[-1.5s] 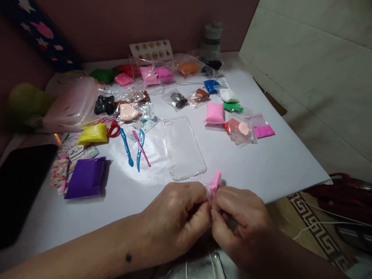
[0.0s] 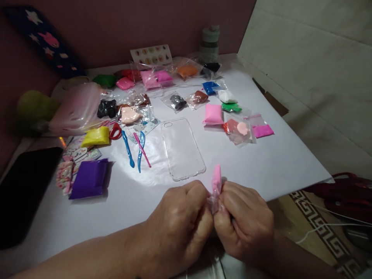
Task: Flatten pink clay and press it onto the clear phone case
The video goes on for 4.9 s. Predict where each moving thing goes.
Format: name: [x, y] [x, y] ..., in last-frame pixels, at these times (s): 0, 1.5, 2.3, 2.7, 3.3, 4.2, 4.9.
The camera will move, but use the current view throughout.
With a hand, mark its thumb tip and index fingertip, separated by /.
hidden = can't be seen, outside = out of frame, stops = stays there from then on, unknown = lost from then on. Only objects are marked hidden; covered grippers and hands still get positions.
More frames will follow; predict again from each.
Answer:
clear zip bag of pink clay: [216, 183] [209, 145] [206, 142] [213, 140] [201, 146] [214, 149] [198, 135]
left hand: [204, 204]/[202, 222] [208, 166]/[202, 188] [203, 176]/[195, 193] [205, 168]/[198, 180] [196, 164]/[200, 171] [202, 152]/[199, 140] [175, 139]/[186, 138]
right hand: [222, 201]/[223, 223] [221, 162]/[222, 174] [219, 167]/[227, 183] [216, 169]/[221, 185] [220, 168]/[215, 175] [211, 120]/[209, 133] [192, 119]/[193, 122]

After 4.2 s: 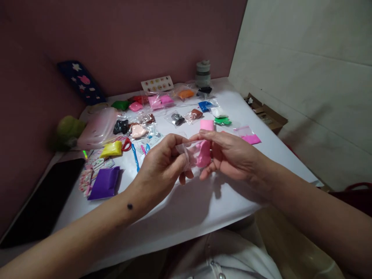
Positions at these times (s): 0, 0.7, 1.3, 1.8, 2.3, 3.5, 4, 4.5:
clear zip bag of pink clay: [200, 154] [191, 145] [187, 142] [189, 145] [190, 149] [197, 153] [197, 153] [194, 149]
left hand: [191, 156]/[189, 148] [172, 149]/[180, 147] [179, 160]/[188, 141] [186, 152]/[191, 142] [181, 151]/[191, 146] [196, 162]/[200, 156] [193, 161]/[198, 154] [181, 153]/[187, 148]
right hand: [197, 133]/[197, 142] [186, 133]/[187, 135] [181, 132]/[181, 137] [185, 130]/[188, 142] [181, 133]/[186, 145] [183, 134]/[194, 141] [184, 136]/[193, 141] [183, 131]/[194, 139]

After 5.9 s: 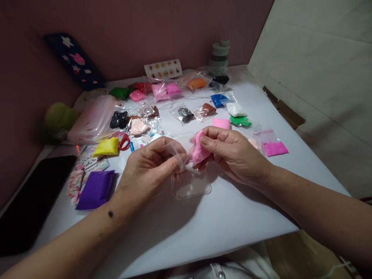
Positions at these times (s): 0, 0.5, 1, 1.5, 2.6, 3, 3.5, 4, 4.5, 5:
clear zip bag of pink clay: [198, 150] [196, 153] [197, 154] [196, 156] [191, 162] [192, 162] [190, 172] [194, 164] [195, 158] [191, 163]
left hand: [189, 157]/[186, 159] [179, 154]/[186, 139] [190, 154]/[187, 150] [189, 150]/[193, 148] [184, 148]/[185, 153] [182, 151]/[190, 149] [180, 157]/[185, 160] [183, 156]/[183, 157] [184, 161]/[188, 156] [180, 156]/[181, 156]
right hand: [199, 134]/[199, 147] [194, 140]/[196, 150] [194, 143]/[197, 152] [192, 146]/[197, 161] [192, 153]/[188, 154] [198, 150]/[193, 152] [195, 161]/[190, 167] [183, 175]/[193, 165] [188, 165]/[193, 162] [187, 165]/[188, 166]

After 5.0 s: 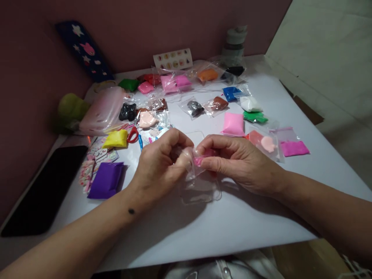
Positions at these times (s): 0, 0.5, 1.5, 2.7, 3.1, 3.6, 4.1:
clear zip bag of pink clay: [202, 160] [209, 149] [207, 141] [210, 142] [214, 140] [213, 143] [207, 148]
left hand: [191, 151]/[191, 152] [200, 153]/[197, 147] [208, 143]/[208, 145] [190, 151]/[197, 147] [190, 150]/[196, 157] [200, 149]/[197, 151] [196, 146]/[195, 155]
right hand: [199, 161]/[199, 163] [204, 162]/[201, 147] [215, 146]/[206, 134] [206, 146]/[206, 128] [205, 146]/[215, 139] [205, 143]/[210, 135] [204, 146]/[209, 141]

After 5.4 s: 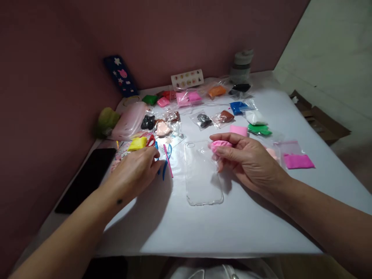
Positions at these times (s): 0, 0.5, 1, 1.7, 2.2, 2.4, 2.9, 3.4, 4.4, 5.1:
clear zip bag of pink clay: [220, 147] [217, 151] [217, 150] [214, 170] [214, 189] [214, 189] [214, 198] [220, 152] [233, 131] [225, 138]
red-handled scissors: [151, 140] [151, 140] [150, 134] [148, 120] [195, 174] [204, 180] [209, 183] [177, 153] [184, 175] [189, 170]
left hand: [161, 159]/[158, 163] [136, 144]/[137, 150] [155, 135]/[148, 144] [146, 135]/[141, 136] [192, 190]/[185, 191] [194, 192]/[192, 191] [198, 192]/[195, 183] [183, 169]/[187, 160] [176, 189]/[190, 194] [185, 177]/[197, 186]
right hand: [212, 148]/[212, 139] [210, 154]/[209, 141] [210, 152]/[210, 143] [213, 174]/[198, 144] [215, 204]/[199, 175] [210, 199]/[202, 175] [209, 197]/[204, 180] [214, 164]/[212, 149] [224, 135]/[228, 122] [218, 144]/[220, 129]

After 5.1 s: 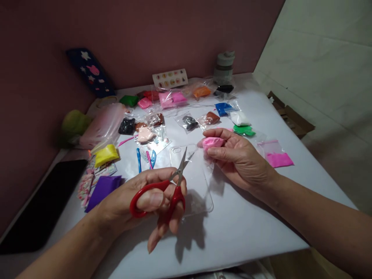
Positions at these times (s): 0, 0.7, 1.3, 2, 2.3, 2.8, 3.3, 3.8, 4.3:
clear zip bag of pink clay: [212, 144] [212, 144] [213, 147] [209, 152] [209, 153] [211, 152] stops
red-handled scissors: [173, 185] [175, 190] [176, 194] [181, 195] stops
left hand: [168, 198]/[184, 203] [175, 203]/[183, 210] [176, 209]/[184, 212] [185, 213]/[190, 212] [185, 214]/[190, 211] [179, 205]/[193, 208] [179, 206]/[195, 207] [189, 208]/[196, 209] [182, 209]/[194, 209]
right hand: [204, 151]/[207, 134] [205, 152]/[206, 136] [205, 158]/[203, 135] [199, 163]/[197, 142] [197, 166]/[195, 146] [197, 165]/[197, 140] [200, 166]/[198, 138] stops

